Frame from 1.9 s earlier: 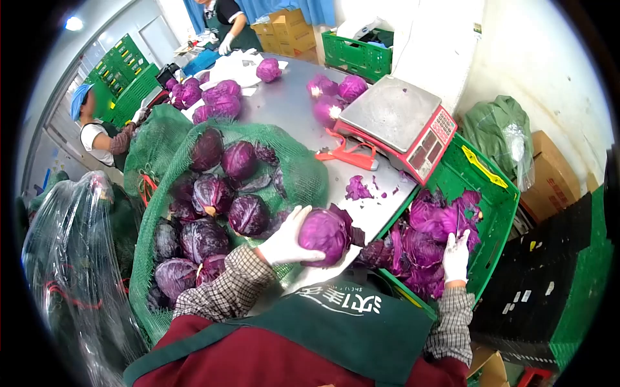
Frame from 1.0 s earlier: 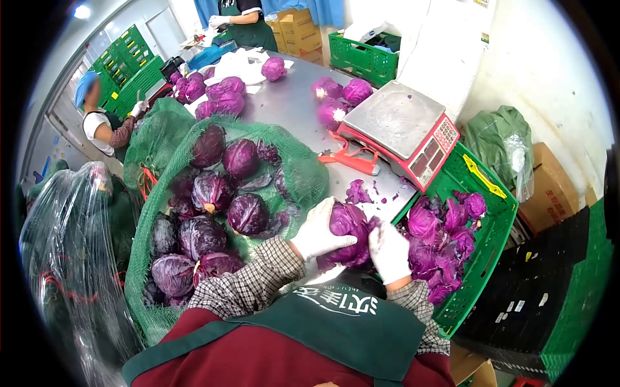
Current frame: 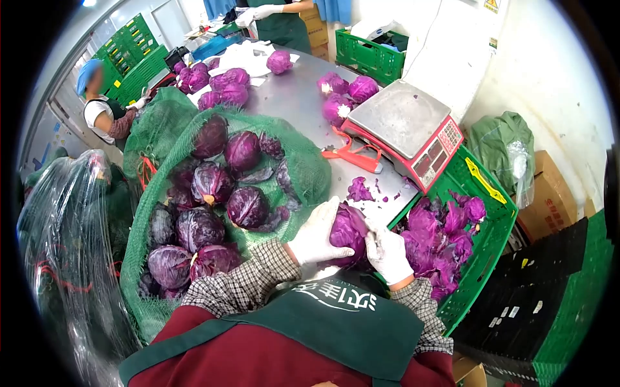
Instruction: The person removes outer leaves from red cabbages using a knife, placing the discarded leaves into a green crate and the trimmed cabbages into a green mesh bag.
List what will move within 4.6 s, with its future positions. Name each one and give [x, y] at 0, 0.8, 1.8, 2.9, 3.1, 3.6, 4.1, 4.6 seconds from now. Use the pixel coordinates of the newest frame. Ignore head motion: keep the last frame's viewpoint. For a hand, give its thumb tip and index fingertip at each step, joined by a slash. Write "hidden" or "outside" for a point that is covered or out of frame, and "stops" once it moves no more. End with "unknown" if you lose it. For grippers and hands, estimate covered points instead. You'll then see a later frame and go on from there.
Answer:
red cabbage: [346, 234] [346, 247] [342, 240] [353, 235] [351, 231] [348, 227] stops
curved knife with wooden handle: [367, 224] [357, 230] [388, 235] [391, 220] [414, 229] [386, 233] [412, 227] [386, 217]
left hand: [350, 254]/[335, 199] [346, 273]/[349, 217] [338, 264]/[334, 210] [357, 232]/[345, 216] [346, 222]/[342, 213] [346, 213]/[344, 213] [342, 206]/[340, 208] [328, 207]/[344, 237]
right hand: [369, 235]/[367, 221] [359, 246]/[371, 226] [388, 239]/[389, 234] [379, 238]/[381, 229] [405, 239]/[405, 235] [374, 235]/[380, 230] [403, 242]/[407, 241] [368, 237]/[373, 222]

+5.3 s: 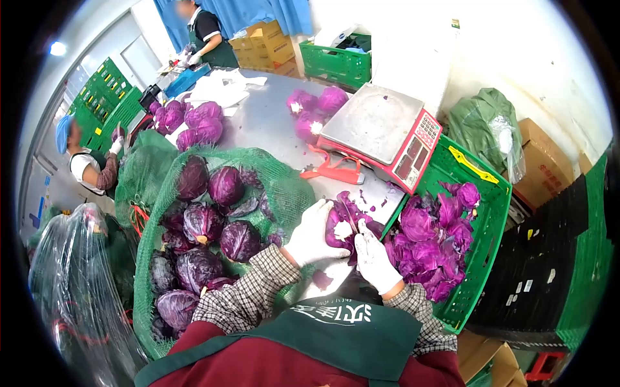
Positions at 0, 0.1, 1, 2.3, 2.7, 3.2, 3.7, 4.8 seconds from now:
red cabbage: [342, 230] [343, 229] [335, 250] [362, 263] [343, 263] [328, 239] [333, 223] [282, 160]
curved knife with wooden handle: [353, 223] [352, 221] [393, 247] [388, 238] [432, 218] [395, 193] [362, 183] [343, 135]
left hand: [346, 254]/[330, 203] [346, 254]/[329, 203] [331, 277]/[331, 224] [366, 289]/[355, 240] [339, 276]/[334, 236] [323, 235]/[347, 213] [326, 234]/[313, 188] [255, 152]/[278, 131]
right hand: [357, 243]/[358, 226] [358, 241]/[357, 227] [396, 228]/[392, 225] [384, 262]/[386, 254] [427, 238]/[434, 223] [370, 228]/[372, 218] [352, 221]/[355, 191] [336, 169]/[331, 154]

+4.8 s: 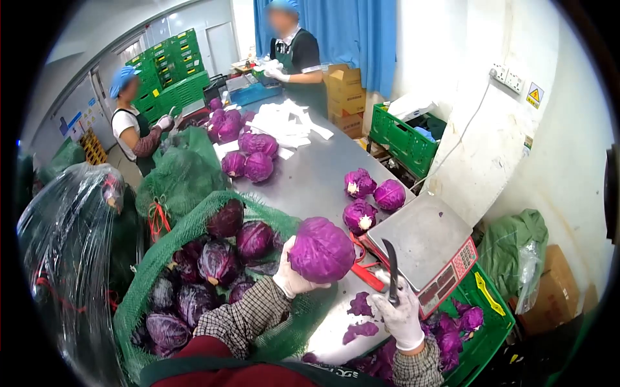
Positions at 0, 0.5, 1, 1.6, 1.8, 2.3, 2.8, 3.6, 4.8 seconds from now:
red cabbage: [322, 251] [293, 185] [256, 161] [261, 165] stops
red cabbage: [216, 344] [216, 344] [216, 344] [216, 344] [216, 344] [259, 356] [282, 335] [356, 360] [376, 352]
curved knife with wooden handle: [393, 273] [363, 276] [370, 310] [327, 324] [321, 337] [296, 321] [365, 343] [379, 370] [393, 355]
left hand: [304, 256]/[332, 235] [265, 180]/[281, 186] [253, 149]/[260, 155] [233, 297]/[224, 272] [210, 327]/[194, 299] [256, 380]/[228, 338] [244, 323]/[271, 315] [353, 386]/[353, 337] [383, 368]/[380, 325]
right hand: [372, 300]/[374, 288] [350, 297]/[349, 293] [346, 346]/[341, 338] [316, 355]/[312, 348] [307, 366]/[303, 359] [292, 346]/[289, 337] [331, 369]/[331, 344] outside/[386, 373] [395, 368]/[398, 367]

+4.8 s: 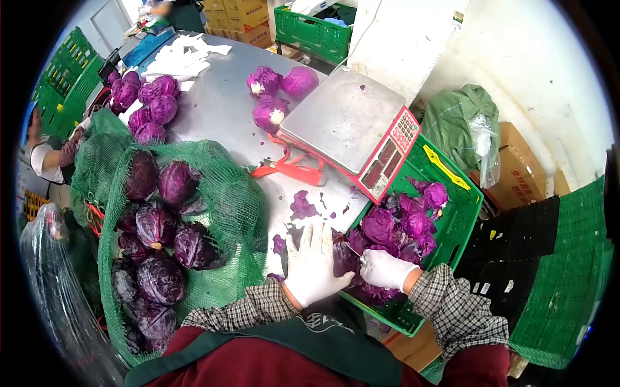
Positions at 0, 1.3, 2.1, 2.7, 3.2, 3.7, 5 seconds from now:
red cabbage: [334, 256] [303, 270] [317, 266] [307, 263] [316, 261] [306, 248] [320, 255]
curved knife with wooden handle: [356, 254] [336, 258] [334, 238] [405, 252] [340, 242] [382, 247] [409, 256]
cabbage stem end piece: hidden [336, 213] [417, 190] stops
left hand: [348, 275]/[324, 225] [298, 299]/[279, 243] [334, 298]/[313, 238] [314, 298]/[279, 240] [327, 296]/[306, 234] [312, 282]/[276, 215] [319, 254]/[289, 223]
right hand: [363, 270]/[367, 268] [331, 269]/[329, 259] [338, 273]/[338, 258] [392, 268]/[417, 250] [327, 270]/[335, 264] [369, 270]/[373, 270] [398, 265]/[405, 267]

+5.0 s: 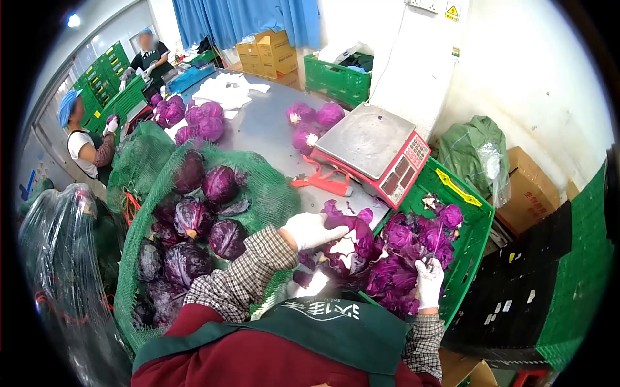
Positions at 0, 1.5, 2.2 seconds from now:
curved knife with wooden handle: [426, 253] hidden [361, 229]
left hand: [346, 233]/[321, 215] [324, 263]/[338, 235] [354, 260]/[343, 212]
right hand: [417, 263]/[424, 264] [414, 261]/[429, 247] [368, 253]/[381, 235]

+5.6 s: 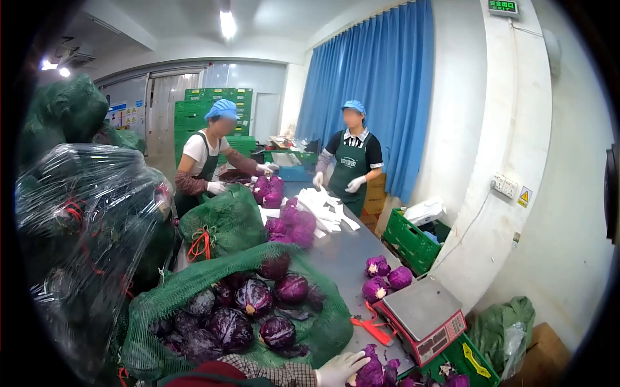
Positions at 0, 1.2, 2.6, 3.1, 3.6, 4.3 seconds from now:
red cabbage: hidden [371, 377] [360, 383] [364, 384] [367, 385] [361, 382]
curved knife with wooden handle: hidden hidden outside outside [380, 380] [396, 378]

